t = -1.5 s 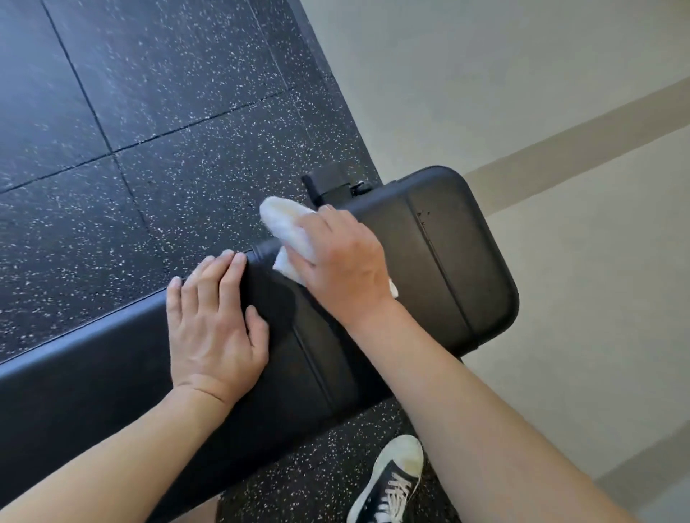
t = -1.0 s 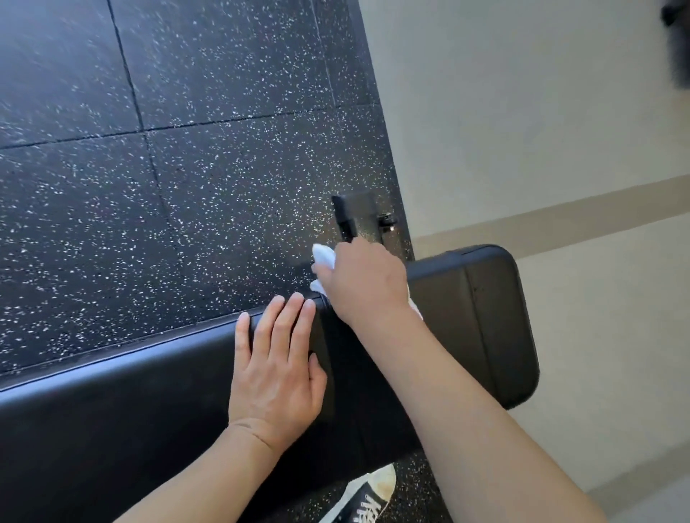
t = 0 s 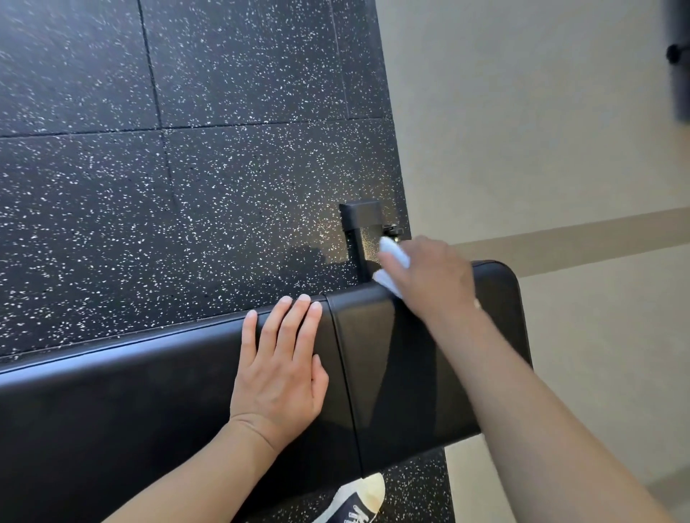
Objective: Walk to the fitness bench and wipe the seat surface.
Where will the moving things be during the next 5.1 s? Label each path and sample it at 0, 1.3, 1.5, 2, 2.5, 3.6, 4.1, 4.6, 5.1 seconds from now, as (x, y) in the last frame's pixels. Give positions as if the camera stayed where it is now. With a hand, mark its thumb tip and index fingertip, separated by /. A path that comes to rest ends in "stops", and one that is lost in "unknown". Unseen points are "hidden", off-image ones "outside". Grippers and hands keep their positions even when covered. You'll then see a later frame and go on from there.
white wiping cloth: (394, 263) (495, 405) (498, 403) (497, 323) (480, 349) (467, 276) (522, 274) (507, 312) (505, 355)
left hand: (311, 357)/(308, 302) (449, 323)/(435, 278) (451, 324)/(438, 279) (448, 324)/(436, 276) stops
right hand: (383, 259)/(411, 271) (491, 413)/(496, 412) (501, 412)/(500, 412) (493, 331)/(502, 335) (482, 365)/(487, 361) (466, 290)/(476, 286) (519, 278)/(526, 285) (500, 323)/(513, 320) (507, 365)/(514, 363)

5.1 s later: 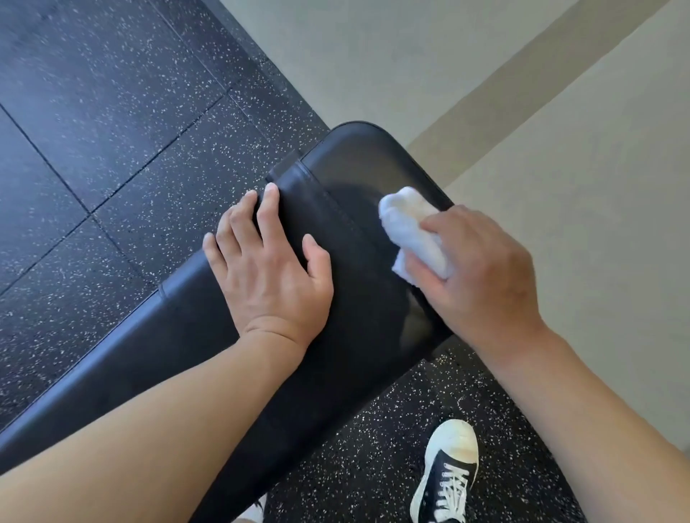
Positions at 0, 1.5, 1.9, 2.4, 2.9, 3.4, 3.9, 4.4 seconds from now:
white wiping cloth: (413, 232) (283, 130) (269, 150) (382, 110) (413, 128) (440, 157) (503, 227) (466, 343)
right hand: (420, 243)/(432, 235) (277, 136)/(305, 134) (266, 148)/(295, 153) (373, 101)/(381, 119) (403, 116)/(401, 138) (424, 140)/(414, 156) (499, 213)/(499, 230) (464, 335)/(466, 338)

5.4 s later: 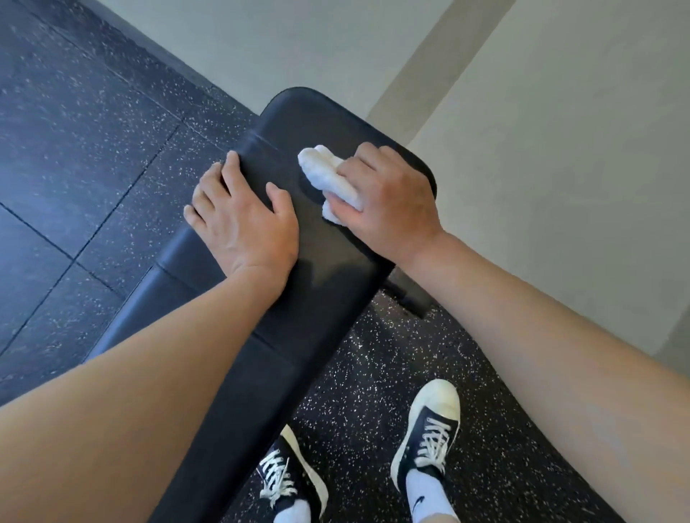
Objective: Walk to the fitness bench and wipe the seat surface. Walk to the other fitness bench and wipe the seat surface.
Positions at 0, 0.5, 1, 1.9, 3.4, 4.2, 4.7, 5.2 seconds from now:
white wiping cloth: (330, 179) (204, 267) (239, 163) (156, 349) hidden hidden hidden hidden
left hand: (269, 188)/(232, 161) (156, 319)/(134, 283) (148, 324)/(132, 300) (122, 356)/(109, 335) unknown
right hand: (338, 193)/(354, 190) (219, 286)/(230, 271) (239, 174)/(259, 165) (168, 365)/(179, 348) unknown

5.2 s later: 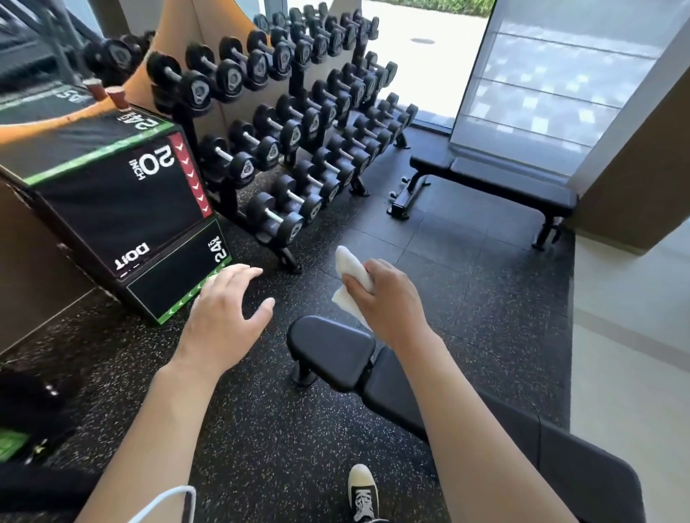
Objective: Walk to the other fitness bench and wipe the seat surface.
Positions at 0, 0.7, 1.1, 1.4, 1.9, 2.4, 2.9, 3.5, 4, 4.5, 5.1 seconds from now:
white wiping cloth: (353, 279) (314, 202) (255, 181) (221, 155) (225, 140) (271, 104) (294, 91) (318, 66) (374, 73) (428, 70) (438, 55)
left hand: (268, 301)/(259, 273) (243, 216)/(234, 198) (185, 190)/(181, 175) (139, 161)/(139, 146) (148, 140)/(150, 126) (208, 101)/(209, 90) (241, 84)/(243, 74) (279, 63)/(283, 55) (337, 67)/(340, 60) (386, 68)/(388, 60) (406, 53)/(408, 47)
right hand: (349, 276)/(366, 290) (311, 197)/(328, 209) (253, 177)/(267, 188) (218, 150)/(230, 162) (223, 135)/(232, 147) (271, 100)/(276, 110) (293, 88)/(298, 97) (319, 65)/(320, 70) (373, 70)/(375, 78) (428, 68)/(430, 75) (438, 53)/(439, 59)

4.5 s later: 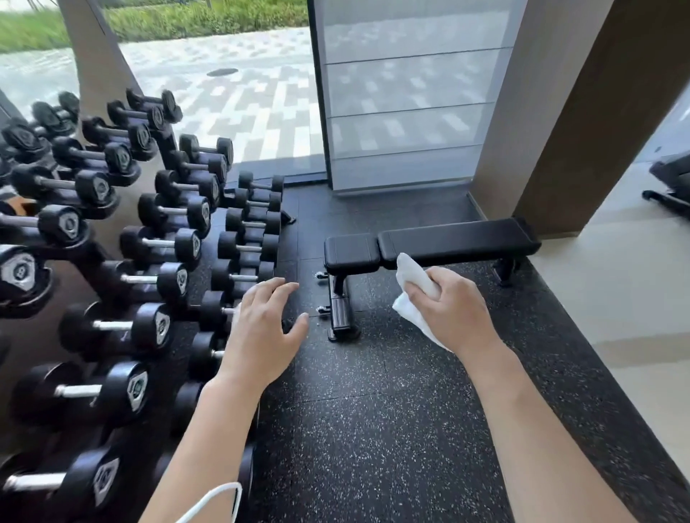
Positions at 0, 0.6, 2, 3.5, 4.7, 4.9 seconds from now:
white wiping cloth: (415, 289) (371, 200) (337, 139) (325, 243) (351, 233) (331, 237)
left hand: (302, 315)/(291, 284) (298, 213)/(292, 194) (296, 143)/(290, 136) (335, 263)/(324, 252) (337, 263)/(325, 248) (335, 253)/(327, 244)
right hand: (410, 285)/(427, 302) (368, 196)/(379, 207) (335, 135)/(343, 142) (327, 245)/(328, 243) (350, 233)/(354, 233) (331, 238)/(334, 238)

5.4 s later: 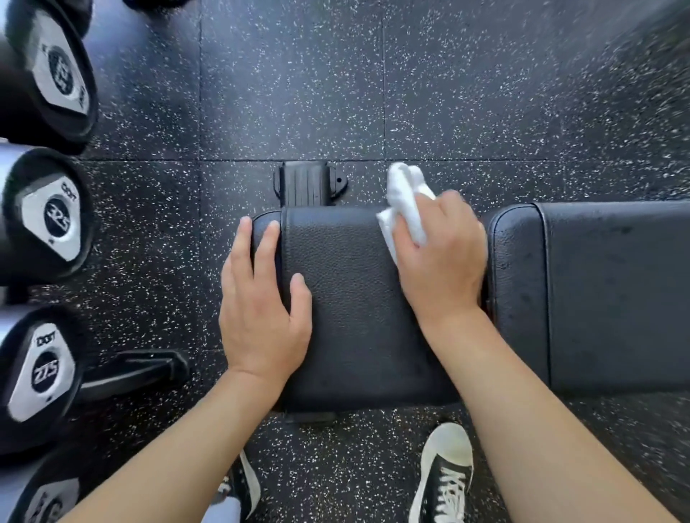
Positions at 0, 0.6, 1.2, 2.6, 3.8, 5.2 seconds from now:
white wiping cloth: (405, 205) (424, 192) (430, 326) (459, 307) (429, 407) (292, 192)
right hand: (401, 211)/(414, 215) (429, 196)/(440, 206) (422, 336)/(437, 320) (458, 314)/(470, 317) (429, 399)/(435, 403) (290, 190)/(315, 203)

